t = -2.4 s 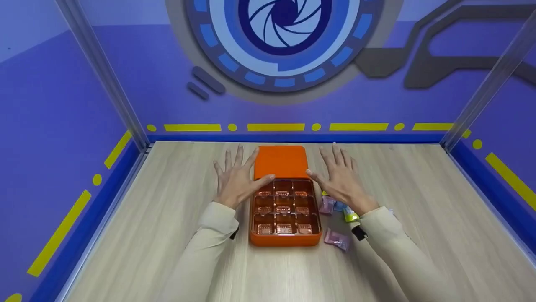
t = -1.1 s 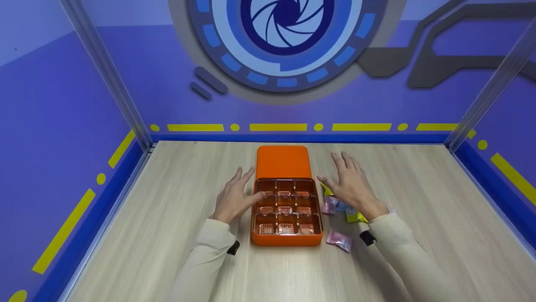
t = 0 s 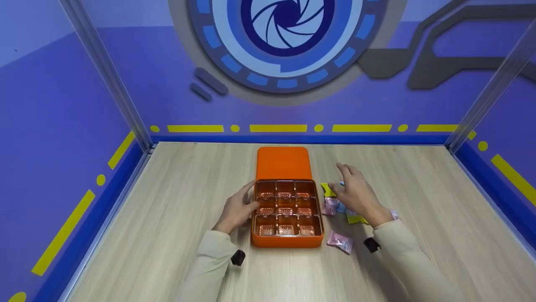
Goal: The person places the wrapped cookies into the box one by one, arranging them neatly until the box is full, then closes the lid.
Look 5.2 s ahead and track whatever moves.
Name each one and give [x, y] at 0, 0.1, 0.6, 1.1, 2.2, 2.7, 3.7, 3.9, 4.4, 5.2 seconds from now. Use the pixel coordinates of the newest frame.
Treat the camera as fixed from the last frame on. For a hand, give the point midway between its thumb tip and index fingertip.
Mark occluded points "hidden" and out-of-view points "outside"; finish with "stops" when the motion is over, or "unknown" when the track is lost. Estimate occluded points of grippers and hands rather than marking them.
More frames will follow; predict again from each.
blue wrapped cookie: [342, 208] [342, 208] [342, 208] [342, 208] [340, 202] [339, 202] [340, 199] [341, 198] [344, 198] [347, 193]
right hand: [337, 177] [337, 177] [339, 182] [343, 192] [338, 205] [338, 207] [338, 201] [340, 198] [342, 200] [348, 197]

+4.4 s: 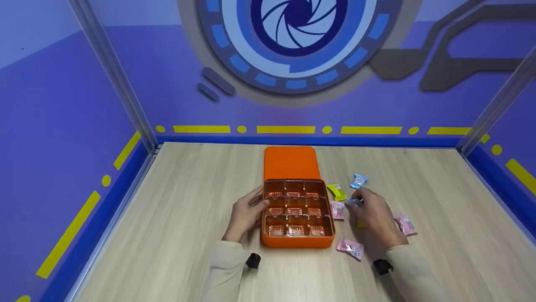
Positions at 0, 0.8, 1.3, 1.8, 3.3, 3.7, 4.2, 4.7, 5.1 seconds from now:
blue wrapped cookie: [354, 202] [358, 198] [355, 195] [350, 193] [338, 190] [334, 190] [330, 192] [316, 197] [311, 199]
right hand: [352, 204] [358, 201] [355, 198] [351, 195] [340, 193] [337, 194] [332, 195] [320, 200] [315, 203]

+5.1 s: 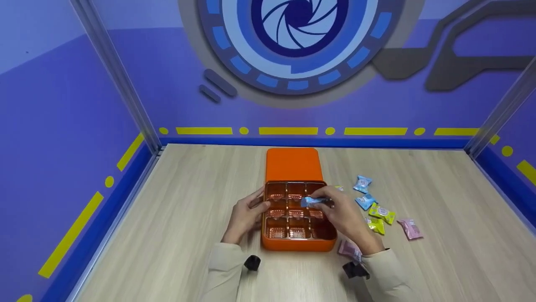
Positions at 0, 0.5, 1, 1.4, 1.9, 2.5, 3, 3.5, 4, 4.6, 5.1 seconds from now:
blue wrapped cookie: [312, 201] [307, 203] [300, 205] [293, 209] [285, 212] [282, 218] [279, 222] [277, 225] [277, 228] stops
right hand: [317, 205] [312, 206] [305, 209] [298, 212] [290, 215] [285, 221] [282, 225] [281, 228] [280, 231] stops

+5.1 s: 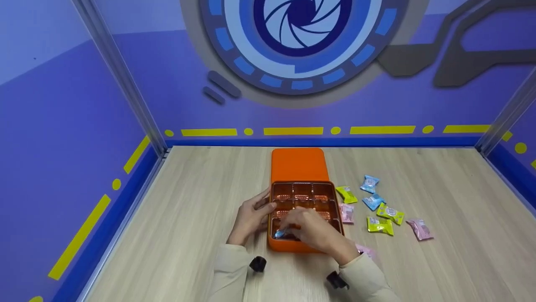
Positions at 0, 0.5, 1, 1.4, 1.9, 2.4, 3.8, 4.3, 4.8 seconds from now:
right hand: [285, 233] [285, 231] [290, 220] [294, 214] [304, 208] [311, 202] [332, 192] [340, 190] [349, 188]

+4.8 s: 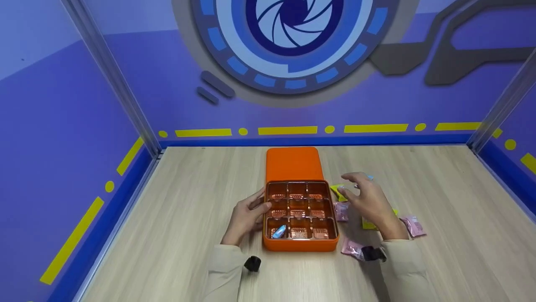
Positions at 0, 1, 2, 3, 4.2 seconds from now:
yellow-green wrapped cookie: [395, 212] [395, 212] [395, 212] [379, 209] [379, 206]
right hand: [343, 187] [359, 186] [374, 200] [380, 213] [379, 210]

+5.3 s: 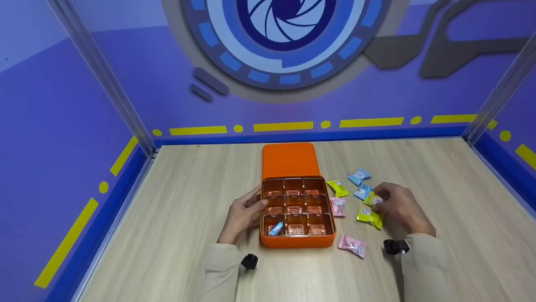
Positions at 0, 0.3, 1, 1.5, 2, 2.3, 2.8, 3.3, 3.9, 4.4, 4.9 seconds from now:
yellow-green wrapped cookie: [374, 200] [374, 198] [374, 195] [369, 191] [363, 186] [361, 184] [357, 184] [349, 181] [329, 181] [315, 186] [305, 189]
right hand: [375, 203] [375, 203] [375, 198] [373, 194] [366, 189] [364, 189] [359, 187] [350, 184] [332, 185] [318, 190] [306, 192]

